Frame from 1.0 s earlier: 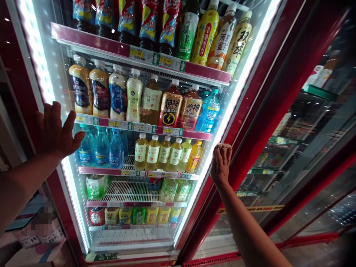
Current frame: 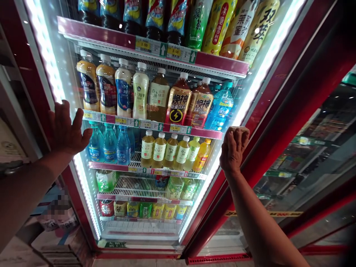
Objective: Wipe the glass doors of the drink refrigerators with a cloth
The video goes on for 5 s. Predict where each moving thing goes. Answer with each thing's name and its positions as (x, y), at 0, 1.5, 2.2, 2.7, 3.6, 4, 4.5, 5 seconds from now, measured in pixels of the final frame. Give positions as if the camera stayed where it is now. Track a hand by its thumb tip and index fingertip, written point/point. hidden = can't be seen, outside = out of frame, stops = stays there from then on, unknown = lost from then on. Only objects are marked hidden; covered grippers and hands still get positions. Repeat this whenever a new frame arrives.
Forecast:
small beige cleaning cloth: (238, 135) (193, 144) (184, 130) (162, 133) (138, 134) (126, 131) (113, 130) (98, 124)
left hand: (93, 131)/(81, 109) (93, 135)/(85, 115) (96, 140)/(80, 120) (95, 141)/(79, 122) (88, 142)/(76, 124) (90, 142)/(77, 125) (90, 142)/(77, 124) (76, 148)/(69, 124)
right hand: (222, 148)/(226, 135) (187, 151)/(185, 141) (175, 144)/(172, 132) (159, 145)/(152, 133) (138, 146)/(126, 134) (126, 142)/(113, 129) (112, 141)/(96, 128) (98, 138)/(77, 124)

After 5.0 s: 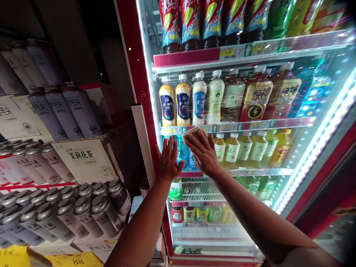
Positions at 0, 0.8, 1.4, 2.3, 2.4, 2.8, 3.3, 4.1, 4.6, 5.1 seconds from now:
small beige cleaning cloth: (195, 136) (167, 144) (149, 171) (150, 135) (149, 141) (155, 137) (158, 145) (178, 145) (191, 151) (214, 138)
left hand: (185, 162)/(176, 141) (167, 155)/(155, 135) (135, 180)/(114, 148) (145, 178)/(128, 144) (152, 177)/(132, 144) (168, 173)/(149, 147) (168, 172)/(152, 149) (177, 166)/(159, 147) (178, 162)/(159, 148) (179, 162)/(157, 148)
right hand: (191, 150)/(184, 141) (167, 155)/(155, 150) (151, 187)/(141, 185) (152, 157)/(138, 151) (152, 162)/(140, 154) (157, 156)/(147, 145) (157, 160)/(148, 151) (181, 160)/(172, 151) (196, 162)/(186, 156) (215, 155)/(208, 147)

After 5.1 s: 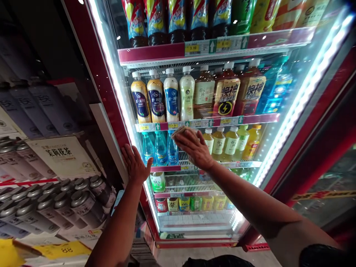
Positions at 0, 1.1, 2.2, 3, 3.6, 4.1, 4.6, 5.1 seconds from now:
small beige cleaning cloth: (182, 135) (213, 143) (277, 126) (312, 122) (293, 144) (283, 153) (292, 152) (297, 140)
left hand: (152, 158)/(132, 145) (152, 157)/(132, 146) (171, 157)/(156, 142) (209, 150)/(206, 136) (210, 150)/(203, 136) (209, 151)/(210, 137) (210, 151)/(209, 138) (210, 151)/(215, 138)
right hand: (184, 150)/(174, 144) (218, 154)/(211, 148) (261, 140)/(272, 128) (288, 139)/(301, 125) (281, 154)/(293, 143) (275, 162)/(280, 150) (276, 160)/(287, 149) (274, 151)/(288, 138)

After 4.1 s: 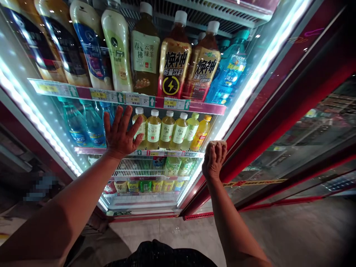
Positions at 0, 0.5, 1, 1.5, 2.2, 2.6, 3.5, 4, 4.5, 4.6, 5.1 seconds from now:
small beige cleaning cloth: (217, 147) (224, 146) (228, 135) (211, 131) (161, 135) (145, 137) (119, 137) (103, 133) (87, 135) (87, 124) (74, 120)
left hand: (143, 136)/(142, 117) (143, 136)/(142, 119) (142, 136)/(142, 119) (141, 135)/(142, 118) (137, 136)/(142, 122) (127, 146)/(133, 132) (98, 156)/(102, 144) (85, 155)/(81, 141) (74, 155)/(55, 137) (74, 155)/(56, 137) (70, 158)/(47, 140)
right hand: (210, 154)/(215, 143) (211, 153)/(219, 143) (210, 144)/(221, 132) (195, 143)/(204, 131) (159, 146)/(153, 133) (145, 148)/(133, 135) (120, 150)/(107, 139) (108, 146)/(84, 134) (95, 147)/(66, 136) (92, 141)/(63, 128) (78, 139)/(52, 124)

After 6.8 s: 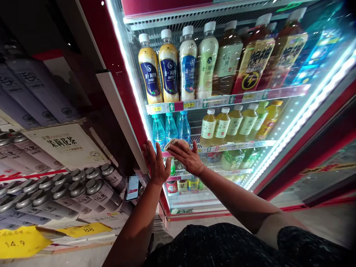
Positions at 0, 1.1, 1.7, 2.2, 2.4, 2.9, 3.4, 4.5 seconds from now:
small beige cleaning cloth: (174, 145) (198, 144) (218, 141) (238, 138) (236, 137) (250, 139) (261, 138) (324, 125)
left hand: (168, 157)/(155, 143) (186, 151)/(173, 139) (186, 151)/(172, 139) (193, 151)/(178, 140) (200, 150)/(187, 138) (200, 150)/(185, 139) (202, 150)/(185, 138) (205, 150)/(184, 139)
right hand: (176, 157)/(166, 152) (201, 155)/(192, 148) (219, 151)/(211, 144) (232, 148)/(231, 138) (230, 149)/(230, 138) (243, 149)/(249, 139) (255, 148)/(262, 138) (295, 137)/(321, 122)

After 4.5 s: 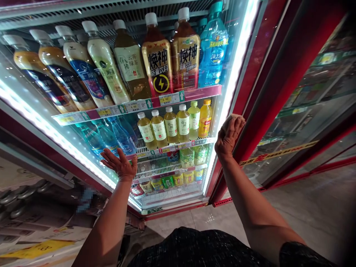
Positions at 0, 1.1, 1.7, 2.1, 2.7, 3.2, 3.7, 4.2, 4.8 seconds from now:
small beige cleaning cloth: (235, 123) (220, 141) (209, 147) (198, 149) (191, 149) (181, 153) (171, 153) (162, 155) (153, 159)
left hand: (136, 156)/(118, 146) (136, 157)/(117, 146) (137, 158)/(119, 146) (137, 158)/(120, 147) (137, 158)/(123, 147) (138, 158)/(124, 148) (139, 158)/(127, 148) (139, 160)/(129, 150) (138, 163)/(129, 151)
right hand: (219, 135)/(230, 121) (209, 149)/(217, 138) (204, 154)/(205, 145) (193, 157)/(193, 150) (190, 159)/(183, 151) (182, 163)/(172, 157) (172, 163)/(162, 157) (163, 165)/(152, 159) (153, 168)/(142, 163)

